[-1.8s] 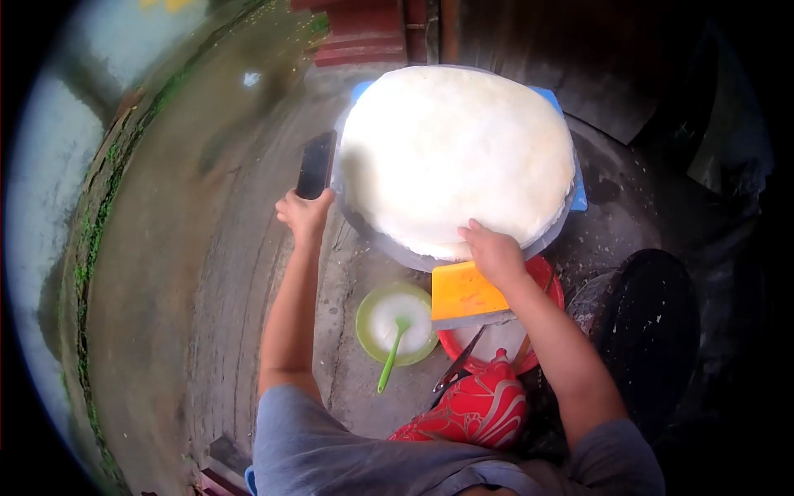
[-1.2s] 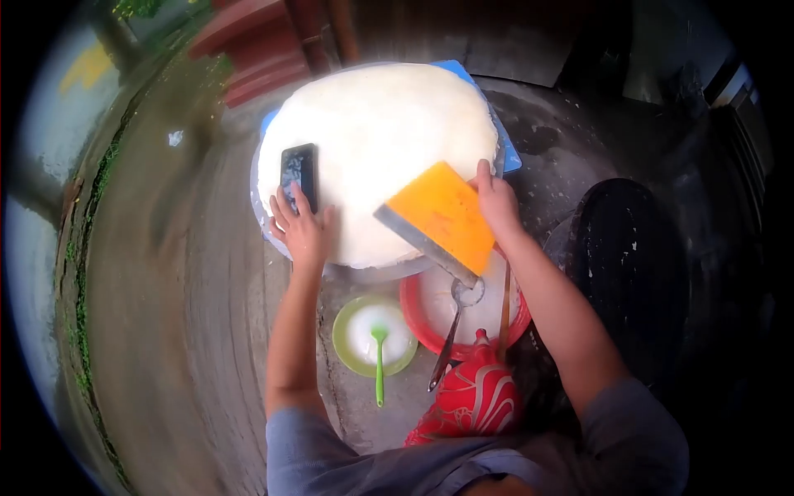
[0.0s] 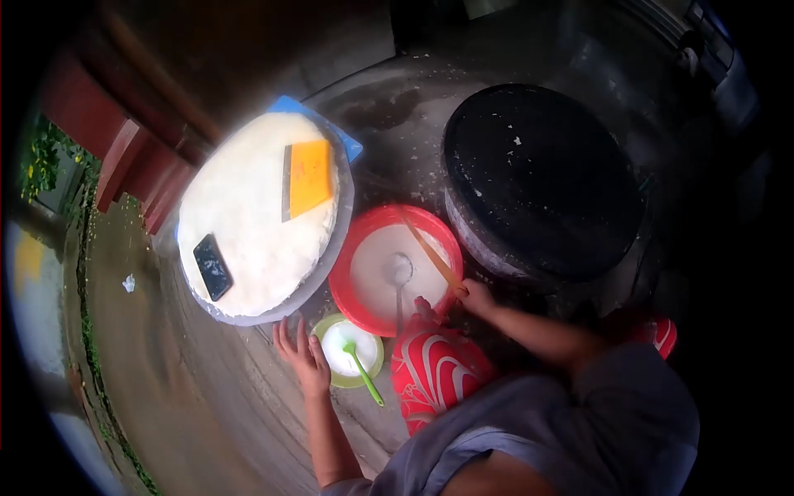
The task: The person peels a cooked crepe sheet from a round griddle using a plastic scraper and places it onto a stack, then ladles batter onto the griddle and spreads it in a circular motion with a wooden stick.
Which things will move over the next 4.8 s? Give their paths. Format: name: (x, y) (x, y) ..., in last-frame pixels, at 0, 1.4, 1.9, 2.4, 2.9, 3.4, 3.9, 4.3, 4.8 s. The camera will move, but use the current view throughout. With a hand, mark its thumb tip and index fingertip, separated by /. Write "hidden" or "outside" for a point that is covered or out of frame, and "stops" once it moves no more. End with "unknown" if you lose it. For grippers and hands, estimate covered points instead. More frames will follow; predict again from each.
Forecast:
wooden spreading stick: (433, 254) (549, 222) (527, 275) (597, 258) (493, 269) (356, 370) (350, 366) stops
green plastic spoon: (363, 373) (363, 373) (363, 373) (363, 373) (359, 369) (349, 370) (338, 372) (340, 375) (348, 372)
left hand: (313, 338)/(303, 321) (376, 378)/(371, 367) (380, 378)/(377, 367) (384, 380)/(381, 370) (382, 378)/(364, 371) (360, 386)/(364, 389) (355, 388)/(360, 390) (358, 388)/(364, 389) (371, 384)/(376, 387)
right hand: (453, 290)/(455, 290) (564, 284)/(565, 256) (552, 318)/(546, 297) (582, 312)/(589, 283) (555, 300)/(547, 275) (399, 342)/(399, 340) (395, 337)/(388, 336) (390, 329)/(388, 326) (399, 331)/(390, 325)

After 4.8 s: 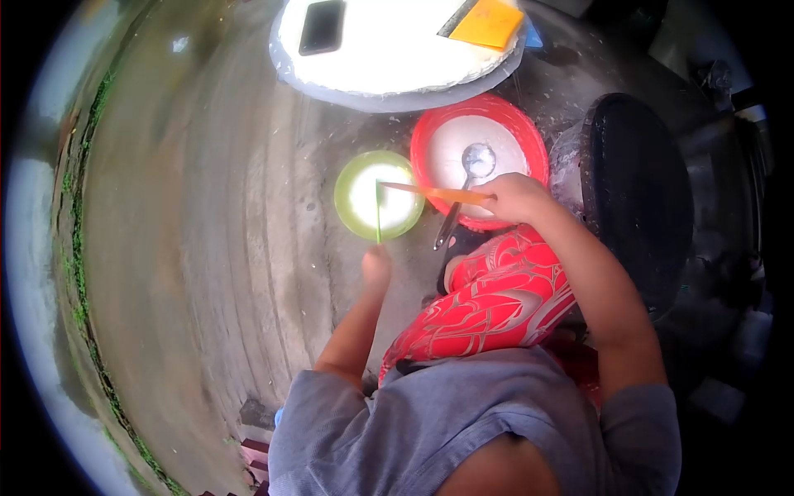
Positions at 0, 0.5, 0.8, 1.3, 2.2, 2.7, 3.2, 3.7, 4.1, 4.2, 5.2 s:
wooden spreading stick: (442, 193) (603, 207) (622, 240) (622, 239) (623, 237) (618, 237) (614, 235) (619, 230) (617, 230) (615, 230) (626, 238)
green plastic spoon: (378, 215) (426, 238) stops
metal ladle: (460, 198) (483, 190) (472, 194) (462, 158) (490, 171) (492, 176) (499, 188) (513, 194) (499, 178) (506, 191) (535, 201)
left hand: (382, 244)/(381, 251) (464, 191)/(478, 203) (455, 204)/(456, 209) (436, 171)/(430, 170) (460, 189)/(453, 187) (461, 197)/(454, 198) (470, 203)/(463, 200) (484, 202)/(487, 209) (472, 194)/(464, 192) (470, 205)/(462, 203) (481, 217)/(489, 226)
right hand: (489, 202)/(480, 192) (657, 281)/(655, 252) (642, 324)/(644, 304) (636, 320)/(639, 301) (633, 316)/(632, 310) (629, 316)/(629, 310) (628, 313)/(626, 306) (631, 312)/(630, 306) (629, 311)/(628, 304) (628, 312)/(627, 304) (633, 319)/(629, 314)

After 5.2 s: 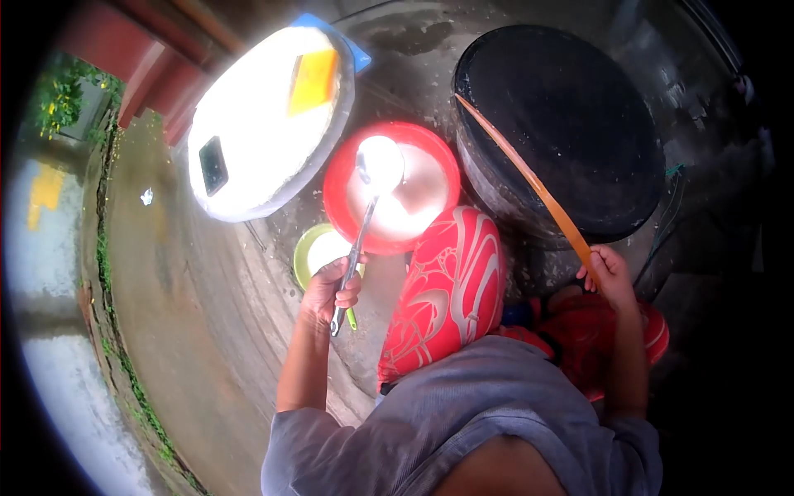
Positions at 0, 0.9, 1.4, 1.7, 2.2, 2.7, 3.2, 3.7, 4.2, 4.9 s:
wooden spreading stick: (532, 181) (571, 140) (539, 117) (551, 119) (531, 89) (515, 91) (560, 74) (530, 74) (583, 69) (604, 80)
metal ladle: (363, 228) (470, 94) (472, 98) (479, 93) (490, 5) (407, 169) (393, 195) stops
left hand: (343, 260)/(362, 260) (469, 108)/(479, 109) (477, 127)/(474, 114) (482, 108)/(483, 105) (478, 18)/(505, 9) (396, 190)/(416, 178) (384, 215)/(401, 204) stops
right hand: (590, 257)/(583, 254) (603, 223)/(608, 195) (576, 181)/(574, 156) (591, 187)/(590, 160) (580, 147)/(570, 121) (558, 146)/(552, 123) (580, 121)/(578, 100) (556, 127)/(555, 102) (593, 110)/(597, 94) (606, 126)/(615, 111)

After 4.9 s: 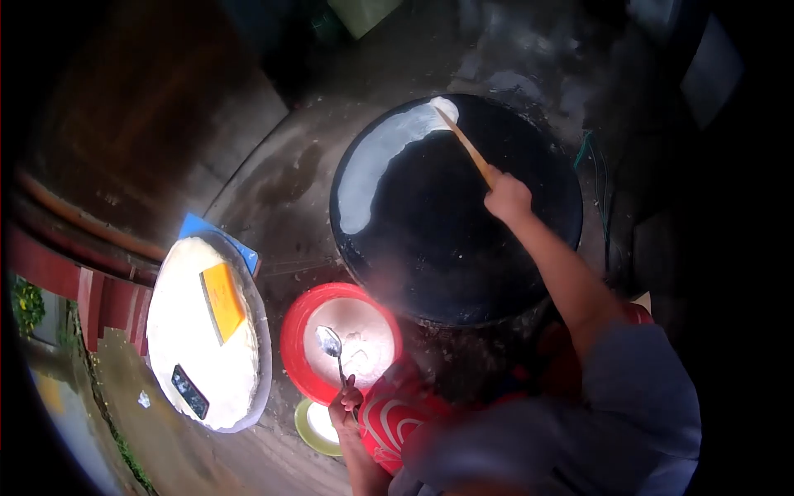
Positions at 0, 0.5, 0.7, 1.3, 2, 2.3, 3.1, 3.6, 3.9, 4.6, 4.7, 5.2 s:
wooden spreading stick: (466, 144) (441, 148) (490, 149) (495, 131) (536, 153) (513, 156) (484, 163) (451, 194) (438, 205) (423, 247) (435, 255) (451, 317)
metal ladle: (340, 370) (341, 368) (339, 369) (333, 371) (328, 371) (333, 371) (333, 371) (332, 370) (330, 372) (328, 378) (329, 381) (323, 390)
left hand: (342, 386)/(351, 376) (343, 387)/(352, 376) (341, 388)/(350, 378) (334, 388)/(344, 378) (324, 386)/(335, 377) (331, 379)/(343, 371) (333, 381)/(344, 372) (331, 382)/(343, 373) (331, 384)/(342, 376) (330, 389)/(340, 382) (330, 390)/(340, 383) (324, 400)/(335, 392)
right hand: (492, 191)/(493, 166) (474, 197)/(473, 172) (507, 209)/(513, 176) (512, 184)/(513, 163) (562, 181)/(553, 167) (546, 183)/(534, 173) (510, 188)/(503, 181) (492, 216)/(483, 206) (486, 222)/(474, 214) (474, 259)/(462, 252) (496, 269)/(484, 258) (501, 360)/(498, 340)

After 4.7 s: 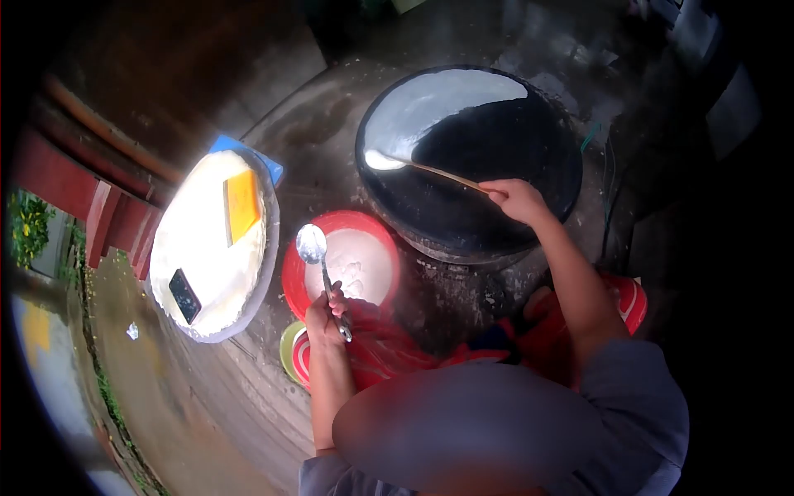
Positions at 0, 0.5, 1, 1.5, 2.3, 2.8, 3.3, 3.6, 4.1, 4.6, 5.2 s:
wooden spreading stick: (443, 174) (450, 237) (380, 211) (407, 240) (440, 270) (432, 250) (499, 232) (504, 232) (543, 218) (569, 181) (558, 191)
metal ladle: (326, 279) (319, 288) (317, 295) (315, 299) (318, 302) (321, 299) (326, 291) (331, 285) (336, 278) (345, 264) (347, 257)
left hand: (325, 290)/(337, 283) (318, 299)/(330, 291) (314, 304)/(329, 297) (313, 310)/(326, 302) (319, 310)/(328, 303) (319, 304)/(331, 301) (324, 296)/(336, 293) (329, 290)/(341, 287) (334, 285)/(347, 280) (342, 270)/(353, 267) (343, 263)/(351, 259)
right hand: (495, 194)/(485, 185) (491, 288)/(490, 268) (383, 235)/(386, 205) (403, 279)/(416, 239) (435, 314)/(448, 273) (451, 298)/(454, 265) (511, 292)/(512, 259) (524, 290)/(523, 257) (563, 273)/(563, 245) (587, 230)/(583, 206) (590, 220)/(583, 202)

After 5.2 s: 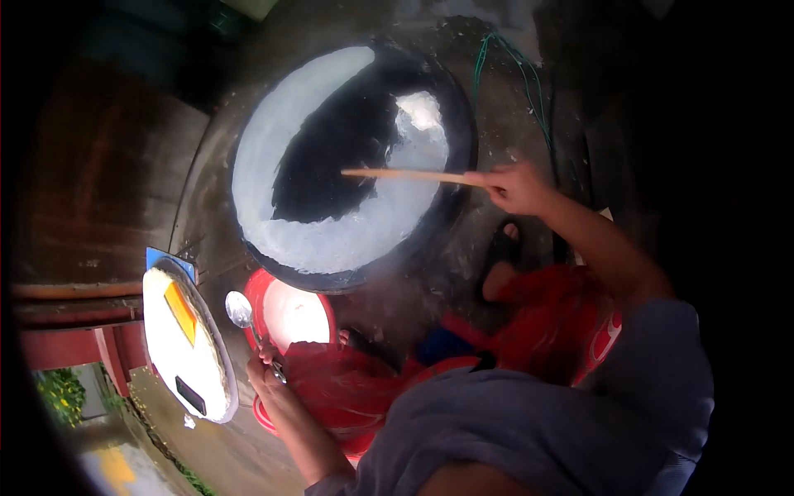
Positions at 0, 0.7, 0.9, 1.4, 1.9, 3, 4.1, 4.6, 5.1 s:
wooden spreading stick: (428, 176) (412, 64) (450, 82) (408, 71) (380, 96) (330, 156) (302, 234) (311, 250) (352, 161)
metal ladle: (257, 337) (251, 324) (247, 324) (250, 320) (253, 332) (251, 349) stops
left hand: (257, 342)/(260, 338) (255, 335)/(258, 327) (253, 337)/(256, 327) (252, 333)/(261, 322) (254, 344)/(263, 334) (254, 361)/(261, 350) stops
right hand: (492, 189)/(469, 175) (455, 79)/(433, 65) (511, 89)/(479, 75) (447, 82)/(436, 73) (413, 115)/(407, 111) (375, 161)/(366, 152) (355, 251)/(326, 235) (364, 264)/(342, 249) (403, 192)/(392, 176)

